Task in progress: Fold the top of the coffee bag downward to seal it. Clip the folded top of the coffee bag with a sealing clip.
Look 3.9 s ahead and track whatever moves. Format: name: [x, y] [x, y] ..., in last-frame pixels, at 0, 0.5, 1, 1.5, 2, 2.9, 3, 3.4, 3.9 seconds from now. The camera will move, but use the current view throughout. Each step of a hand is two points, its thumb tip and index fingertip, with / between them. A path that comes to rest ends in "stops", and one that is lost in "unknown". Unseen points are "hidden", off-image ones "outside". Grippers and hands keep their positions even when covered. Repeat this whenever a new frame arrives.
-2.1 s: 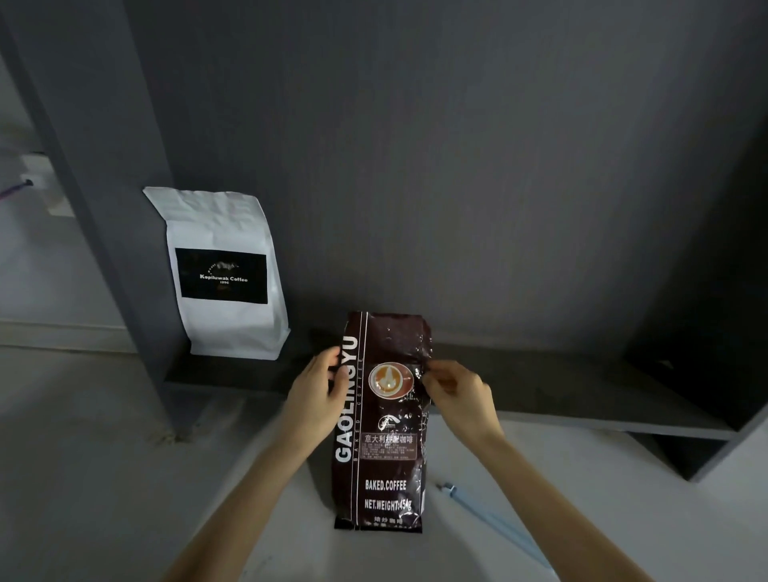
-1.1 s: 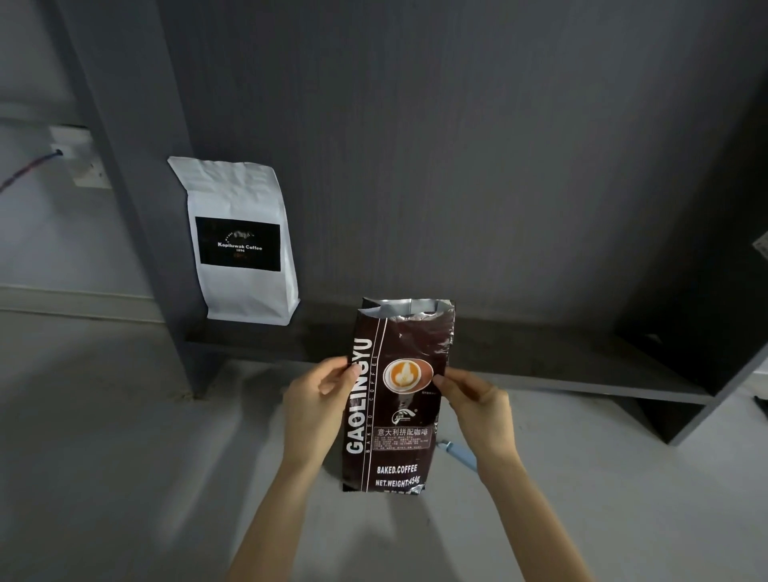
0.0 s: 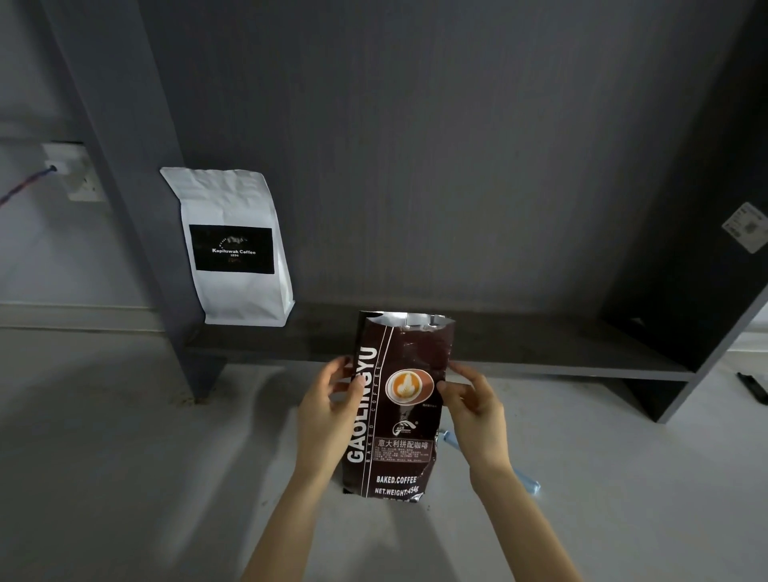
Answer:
light blue sealing clip: [486, 462] [486, 462] [486, 462] [486, 462] [486, 462] [486, 462] [486, 462] [481, 453] [476, 439]
left hand: [362, 373]/[351, 352] [352, 375]/[365, 369] [338, 389]/[368, 378] [366, 407]/[369, 356] [364, 408]/[355, 372] [367, 402]/[367, 388] stops
right hand: [439, 384]/[440, 366] [442, 377]/[435, 366] [449, 379]/[431, 382] [428, 410]/[430, 372] [432, 413]/[429, 391] [485, 414]/[470, 406] [490, 433]/[477, 421] [479, 464]/[474, 438] [474, 446]/[467, 426]

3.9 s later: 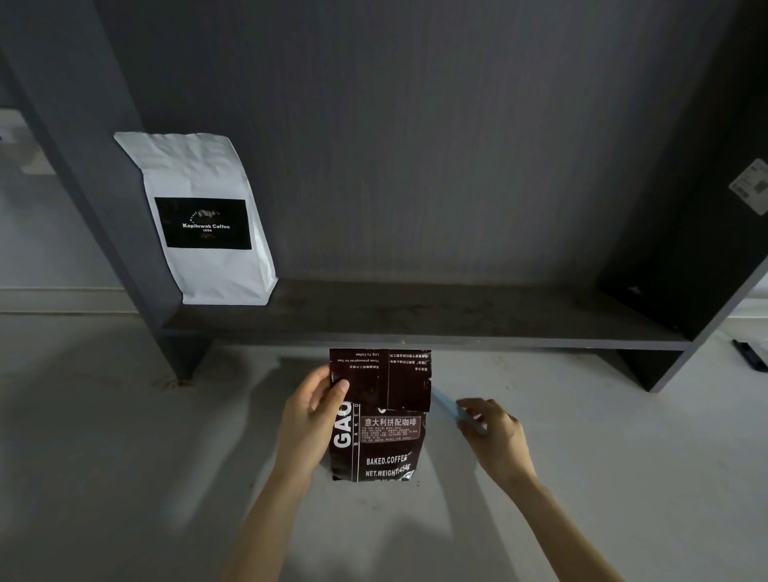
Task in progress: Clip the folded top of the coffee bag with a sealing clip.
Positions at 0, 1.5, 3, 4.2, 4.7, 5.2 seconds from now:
light blue sealing clip: [464, 418] [359, 391] [401, 354] [325, 382] [326, 382] [320, 390]
left hand: [348, 380]/[351, 365] [343, 348]/[358, 340] [343, 374]/[343, 348] [344, 387]/[345, 374] [341, 385]/[338, 374] [332, 374]/[339, 362]
right hand: [464, 422]/[457, 403] [404, 383]/[391, 358] [478, 362]/[470, 355] [419, 372]/[419, 358] stops

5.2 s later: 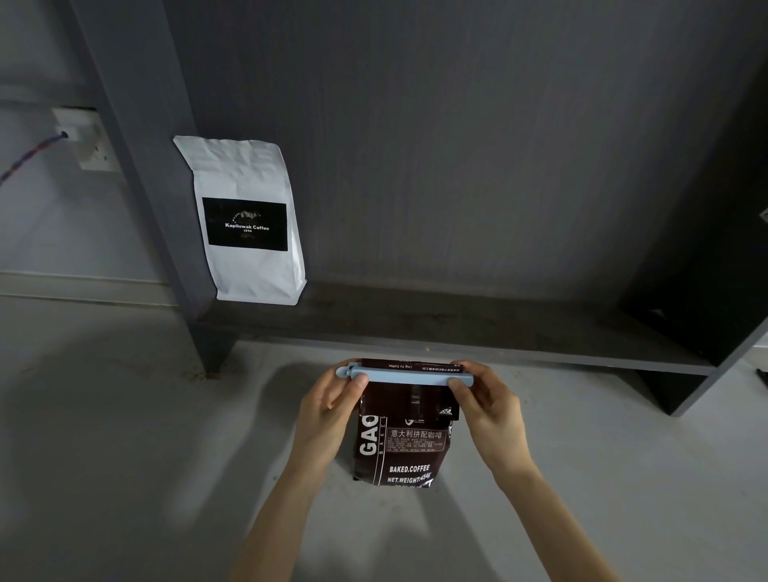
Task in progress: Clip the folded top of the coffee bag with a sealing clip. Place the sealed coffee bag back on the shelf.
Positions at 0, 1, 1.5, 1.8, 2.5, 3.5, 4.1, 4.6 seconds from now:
brown coffee bag: [404, 427] [407, 429] [409, 429] [407, 427] [397, 403] [366, 245] [340, 250] [340, 251]
light blue sealing clip: [406, 376] [408, 378] [411, 380] [407, 376] [392, 342] [360, 179] [339, 196] [340, 195]
left hand: [365, 373]/[372, 362] [368, 375]/[372, 372] [370, 375]/[371, 374] [367, 373]/[374, 367] [379, 431]/[376, 407] [336, 262]/[331, 245] [315, 267]/[305, 258] [317, 275]/[303, 257]
right hand: [450, 379]/[453, 366] [453, 382]/[454, 368] [454, 383]/[457, 371] [450, 380]/[454, 360] [434, 425]/[432, 402] [405, 265]/[401, 241] [374, 284]/[370, 252] [364, 287]/[372, 253]

